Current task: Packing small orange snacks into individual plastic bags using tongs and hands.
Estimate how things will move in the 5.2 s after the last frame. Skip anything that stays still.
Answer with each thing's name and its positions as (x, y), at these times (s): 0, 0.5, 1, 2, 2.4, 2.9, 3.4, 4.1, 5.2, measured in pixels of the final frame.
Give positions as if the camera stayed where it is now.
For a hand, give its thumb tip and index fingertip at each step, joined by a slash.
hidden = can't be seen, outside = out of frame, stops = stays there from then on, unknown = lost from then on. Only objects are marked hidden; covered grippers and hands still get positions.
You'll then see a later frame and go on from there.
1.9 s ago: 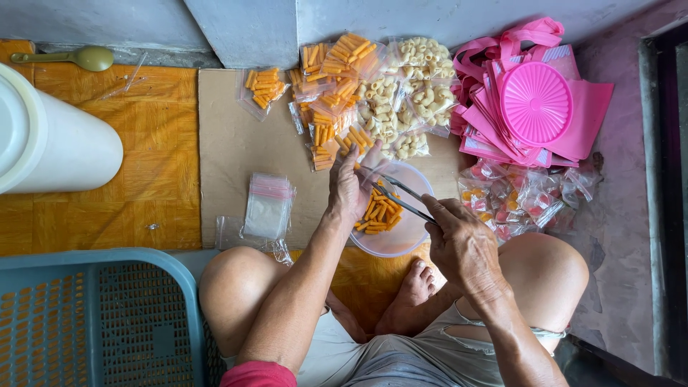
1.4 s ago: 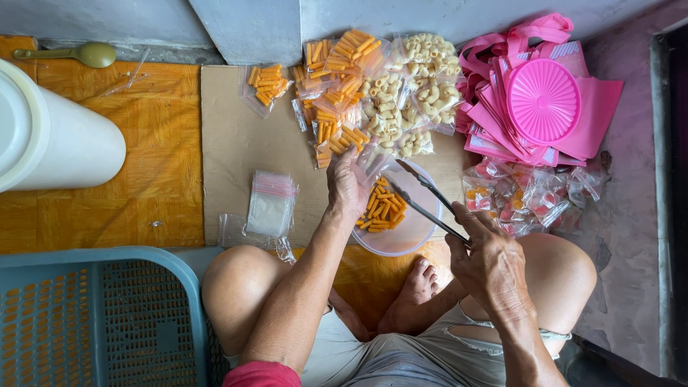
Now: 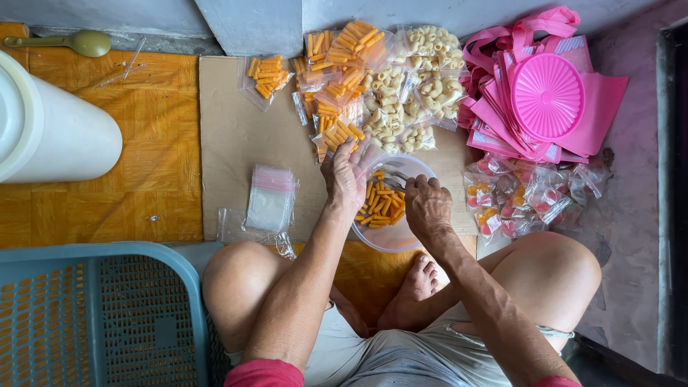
metal tongs with black handle: (397, 184) (393, 181) (426, 195) (410, 199) (416, 195) (412, 193) (408, 189) (440, 206) (416, 218)
small clear zip bag of orange snacks: (347, 140) (346, 139) (344, 141) (360, 139) (364, 136) (364, 138) (354, 137) (347, 147) (356, 146)
left hand: (350, 141)/(351, 139) (349, 141)/(350, 140) (344, 139)/(346, 138) (336, 137)/(347, 126) (354, 138)/(360, 129) (357, 139)/(369, 130) (343, 137)/(350, 135) (327, 139)/(341, 126) (344, 133)/(350, 124)
right hand: (416, 195)/(414, 184) (414, 195)/(410, 186) (458, 224)/(450, 207) (431, 231)/(428, 201) (432, 226)/(431, 197) (428, 224)/(427, 193) (424, 220)/(426, 188) (469, 246)/(479, 199) (433, 250)/(438, 216)

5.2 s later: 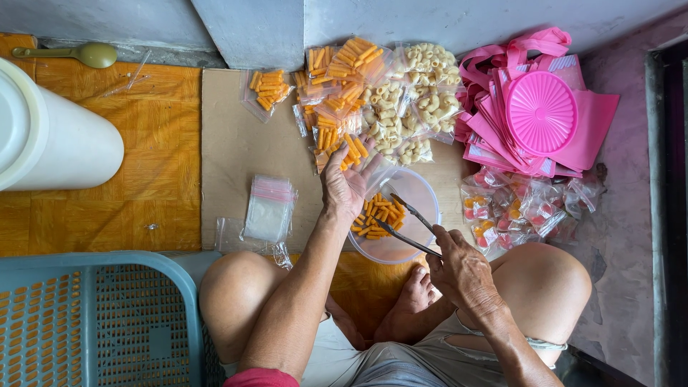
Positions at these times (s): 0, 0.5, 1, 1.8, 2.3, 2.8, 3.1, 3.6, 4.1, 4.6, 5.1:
metal tongs with black handle: (414, 228) (409, 213) (373, 207) (406, 197) (424, 212) (380, 218) (413, 214) (400, 201) (378, 214) (412, 208) (401, 196)
small clear zip bag of orange snacks: (357, 156) (350, 154) (351, 154) (356, 162) (346, 163) (346, 165) (347, 166) (355, 173) (353, 167) (351, 167) (364, 168)
left hand: (345, 143)/(351, 135) (328, 140)/(341, 132) (328, 136)/(345, 134) (333, 139)/(345, 147) (327, 141)/(336, 147) (322, 137)/(337, 148) (321, 139)/(337, 150) (328, 140)/(345, 153) (322, 139)/(341, 152) (320, 140)/(342, 153) (351, 140)/(355, 148)
right hand: (431, 260)/(436, 226) (439, 231)/(429, 214) (384, 213)/(385, 205) (456, 220)/(430, 205) (465, 242)/(452, 208) (395, 240)/(394, 222) (459, 246)/(438, 219) (450, 226)/(422, 204) (395, 233)/(395, 218) (440, 231)/(429, 210) (449, 219)/(428, 202)

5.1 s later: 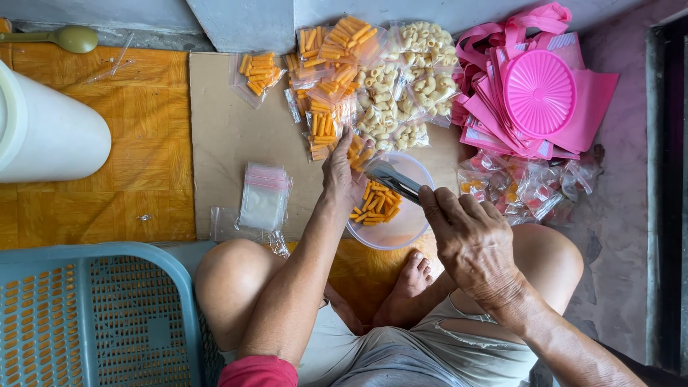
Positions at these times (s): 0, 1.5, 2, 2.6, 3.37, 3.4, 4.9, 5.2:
metal tongs with black handle: (397, 182) (386, 220) stops
small clear zip bag of orange snacks: (360, 154) (406, 140) (408, 151) (418, 149) (420, 154) (420, 157) (407, 163) (396, 170)
left hand: (346, 124)/(350, 133) (355, 119)/(380, 85) (419, 114)/(413, 115) (436, 115)/(429, 114) (441, 124)/(433, 124) (441, 126)/(433, 124) (394, 132)/(375, 117) (381, 136)/(366, 130)
right hand: (445, 204)/(424, 187) (464, 117)/(456, 115) (464, 118)/(469, 95) (460, 108)/(469, 93) (448, 117)/(464, 101) (447, 118)/(463, 102) (446, 128)/(465, 118) (443, 133)/(451, 124)

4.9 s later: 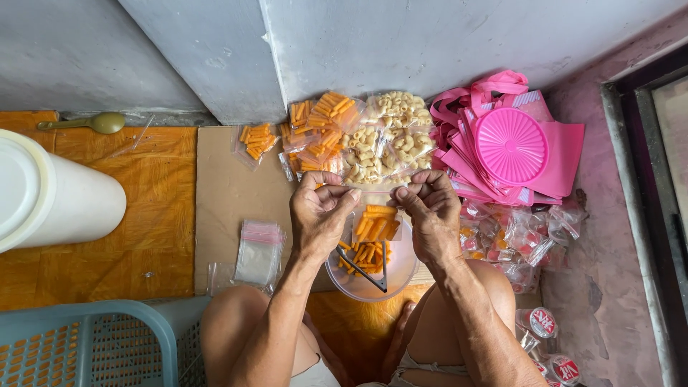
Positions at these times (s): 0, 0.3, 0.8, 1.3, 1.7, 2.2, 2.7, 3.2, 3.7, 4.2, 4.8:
metal tongs with black handle: (373, 269) (373, 269) (373, 269) (373, 269) (373, 269) (372, 258) (377, 257) (393, 270) (390, 267) (387, 259) (343, 317)
small clear zip bag of orange snacks: (375, 218) (367, 225) (356, 246) (333, 244) (282, 141) stops
small clear zip bag: hidden hidden hidden hidden hidden hidden hidden hidden hidden (217, 283) (237, 265)
left hand: (354, 194)/(339, 181) (344, 197)/(333, 192) (338, 214)/(322, 202) (284, 187)/(272, 182) (239, 200)/(230, 182) (272, 244)/(246, 241) (267, 241)/(261, 241) (247, 256)/(252, 247) (255, 260)/(247, 256) (245, 275)/(241, 269) (234, 278)/(220, 287)
right hand: (401, 187)/(417, 178) (398, 192)/(405, 184) (368, 223)/(375, 209) (341, 226)/(345, 223) (345, 225)/(355, 207) (372, 287)/(378, 265) (381, 283)/(386, 269) (414, 305)/(410, 264) (401, 301)/(411, 263) (400, 295)/(408, 261) (378, 379)/(369, 325)

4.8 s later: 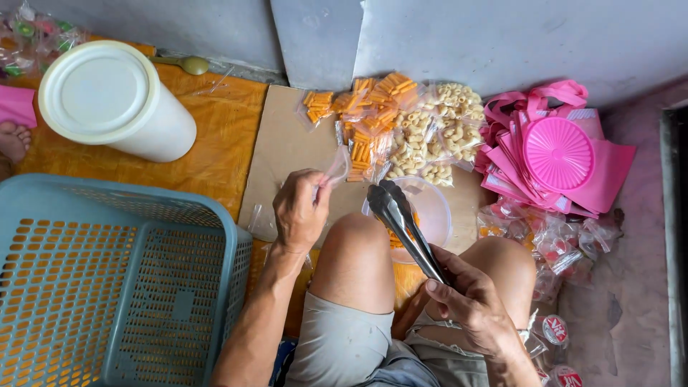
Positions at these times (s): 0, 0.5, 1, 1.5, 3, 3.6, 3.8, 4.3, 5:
metal tongs with black handle: (409, 234) (468, 254) (460, 267) (440, 257) (454, 229) (441, 209) (446, 205) (442, 202) (449, 210)
small clear zip bag: (337, 169) (382, 191) (386, 202) (411, 225) (372, 165) (382, 169) (381, 168) (384, 162) (384, 163)
left hand: (327, 181)/(322, 179) (407, 241)/(374, 187) (405, 201)/(404, 186) (426, 237)/(419, 221) (377, 147)/(380, 155) (392, 161)/(395, 161) (398, 168)/(402, 163) (402, 163)/(410, 160) (398, 159)/(403, 159)
right hand: (428, 287)/(423, 252) (461, 295)/(468, 256) (461, 312)/(459, 278) (440, 296)/(445, 260) (471, 251)/(472, 238) (443, 242)/(451, 225) (446, 239)/(458, 218) (448, 236)/(457, 213) (459, 241)/(464, 219)

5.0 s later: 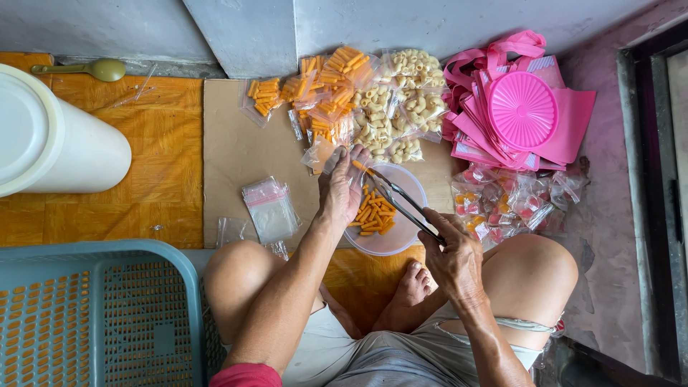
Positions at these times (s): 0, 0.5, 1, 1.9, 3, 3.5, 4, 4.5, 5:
metal tongs with black handle: (405, 206) (403, 199) (407, 204) (414, 198) (396, 209) (381, 206) (360, 222) (395, 208) (379, 184)
left hand: (342, 150)/(348, 147) (350, 153)/(347, 147) (346, 156)/(347, 150) (347, 156)/(346, 152) (352, 151)/(351, 151) (339, 152)/(336, 153) (333, 146)/(335, 153) (336, 148)/(335, 154) (351, 159)/(351, 161)
right hand: (423, 233)/(424, 209) (420, 229)/(422, 203) (430, 219)/(425, 205) (448, 220)/(439, 204) (413, 235)/(413, 215) (395, 230)/(401, 218) (370, 234)/(382, 229) (413, 220)/(422, 220) (406, 204)/(409, 192)

